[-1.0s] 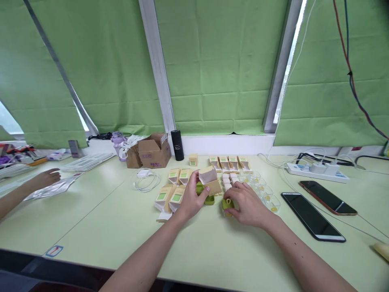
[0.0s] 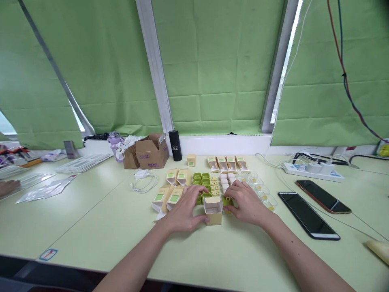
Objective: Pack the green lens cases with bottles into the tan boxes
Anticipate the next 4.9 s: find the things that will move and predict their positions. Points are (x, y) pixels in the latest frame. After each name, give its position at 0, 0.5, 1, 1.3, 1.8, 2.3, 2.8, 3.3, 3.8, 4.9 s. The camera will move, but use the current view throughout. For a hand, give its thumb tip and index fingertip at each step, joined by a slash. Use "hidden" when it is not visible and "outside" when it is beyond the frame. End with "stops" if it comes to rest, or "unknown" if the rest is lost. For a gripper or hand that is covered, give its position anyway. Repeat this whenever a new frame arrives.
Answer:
clear lens case with green lid: (227, 204) (227, 203) (227, 204) (227, 204) (228, 188) (218, 189) (217, 192) (216, 199) (215, 203) (213, 206)
left hand: (209, 218)/(208, 196) (208, 211)/(215, 211) (204, 199)/(207, 190) (204, 205)/(207, 186) (205, 204)/(207, 186) stops
right hand: (227, 207)/(227, 203) (227, 207)/(227, 203) (228, 208)/(228, 204) (231, 209)/(228, 204) (232, 189)/(228, 179) (224, 193)/(219, 181) (223, 196)/(217, 184) (221, 203)/(216, 193) (220, 208)/(216, 201) (217, 202)/(216, 206)

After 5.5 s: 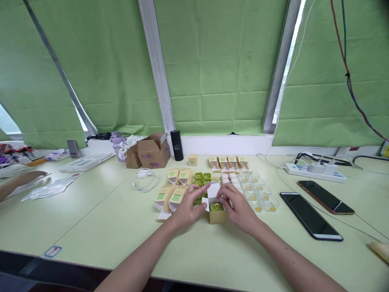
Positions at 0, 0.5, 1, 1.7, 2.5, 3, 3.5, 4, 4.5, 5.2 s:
left hand: (208, 203)/(210, 185) (207, 198)/(211, 185) (210, 199)/(210, 186) (211, 202)/(209, 186) (212, 203)/(210, 187) (211, 203)/(205, 187) (211, 203)/(211, 192) (211, 202)/(212, 198) (210, 204)/(210, 202) (209, 208)/(209, 210)
right hand: (223, 198)/(218, 201) (231, 189)/(226, 187) (226, 193)/(225, 184) (225, 200)/(224, 185) (219, 199)/(221, 186) (218, 200)/(220, 186) (218, 200)/(220, 187) (223, 195)/(223, 191) (222, 205)/(222, 203) (224, 209)/(224, 210)

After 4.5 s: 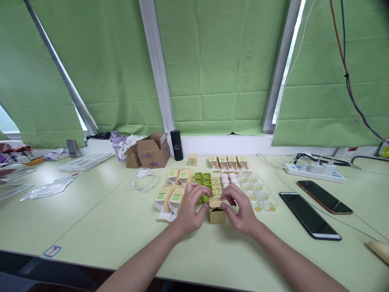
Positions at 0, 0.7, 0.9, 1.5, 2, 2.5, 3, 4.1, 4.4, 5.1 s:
tan cardboard box: (217, 212) (217, 211) (217, 211) (216, 210) (217, 210) (217, 210) (219, 210) (222, 209) (224, 208) (217, 191)
left hand: (210, 204)/(210, 201) (209, 208)/(209, 210) (209, 208)/(210, 210) (208, 211)/(210, 214) (209, 207)/(212, 209) (204, 205)/(209, 209) (204, 204)/(213, 199) (211, 206)/(216, 198) (224, 217)/(228, 197) (215, 193)/(222, 180)
right hand: (222, 204)/(222, 202) (224, 209)/(223, 210) (224, 209)/(224, 211) (225, 212)/(226, 213) (226, 212)/(227, 214) (231, 203)/(227, 200) (230, 212)/(220, 201) (237, 198)/(228, 190) (239, 198)/(228, 189) (237, 196)/(230, 192)

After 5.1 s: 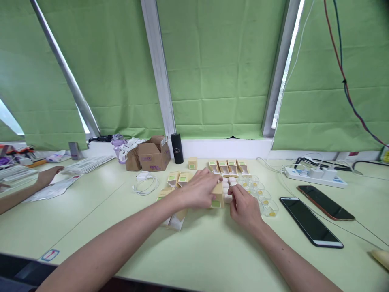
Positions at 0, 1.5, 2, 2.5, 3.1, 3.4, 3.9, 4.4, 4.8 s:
tan cardboard box: (216, 195) (193, 167) stops
left hand: (215, 198)/(221, 185) (196, 169)/(195, 164) (190, 168)/(187, 164) (192, 168)/(189, 165) (191, 162)/(191, 153) (199, 168)/(203, 162) (206, 198)/(208, 198) (205, 207)/(203, 211) (204, 211)/(205, 214)
right hand: (236, 201)/(230, 197) (229, 199)/(224, 196) (229, 199)/(224, 196) (228, 199)/(223, 196) (229, 199)/(224, 201) (229, 199)/(225, 202) (223, 209)/(221, 212) (223, 208)/(220, 206) (225, 207)/(221, 205)

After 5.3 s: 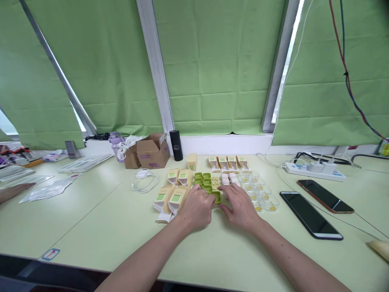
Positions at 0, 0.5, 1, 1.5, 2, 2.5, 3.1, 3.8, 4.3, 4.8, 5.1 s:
green case lid: (216, 197) (219, 192) (221, 189) (220, 189) (220, 189) (219, 189) (220, 188) (222, 189) (217, 190) (210, 183) (211, 184)
left hand: (210, 203)/(212, 208) (214, 197)/(215, 192) (214, 197)/(216, 183) (213, 194)/(217, 183) (215, 192)/(215, 184) (214, 190)/(214, 188) (213, 190)/(215, 193) (217, 195)/(213, 193) (216, 196)/(219, 183) (211, 190)/(208, 176) (212, 192)/(208, 178)
right hand: (222, 203)/(218, 191) (224, 198)/(222, 186) (225, 195)/(225, 182) (223, 194)/(225, 181) (225, 193)/(225, 181) (224, 197)/(223, 183) (223, 195)/(223, 183) (226, 192)/(221, 184) (225, 189)/(222, 182) (224, 202)/(218, 199) (224, 204)/(218, 201)

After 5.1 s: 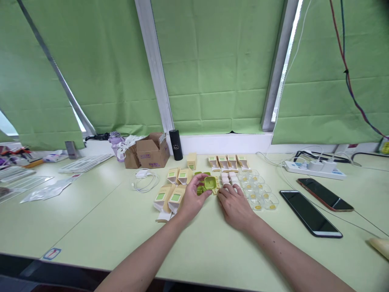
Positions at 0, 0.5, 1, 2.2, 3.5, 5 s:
green case lid: (210, 183) (210, 183) (209, 182) (211, 184) (214, 187) (215, 190)
small yellow ring handle: hidden (220, 194) (222, 191) (226, 180) (219, 185) (218, 192)
left hand: (211, 191)/(207, 177) (210, 190)/(207, 176) (209, 189)/(206, 176) (211, 191)/(209, 178) (213, 194)/(214, 181) (214, 197)/(218, 183)
right hand: (224, 203)/(218, 201) (224, 196)/(218, 196) (227, 191)/(219, 191) (224, 179)/(225, 188) (222, 186)/(218, 184) (220, 190)/(216, 191)

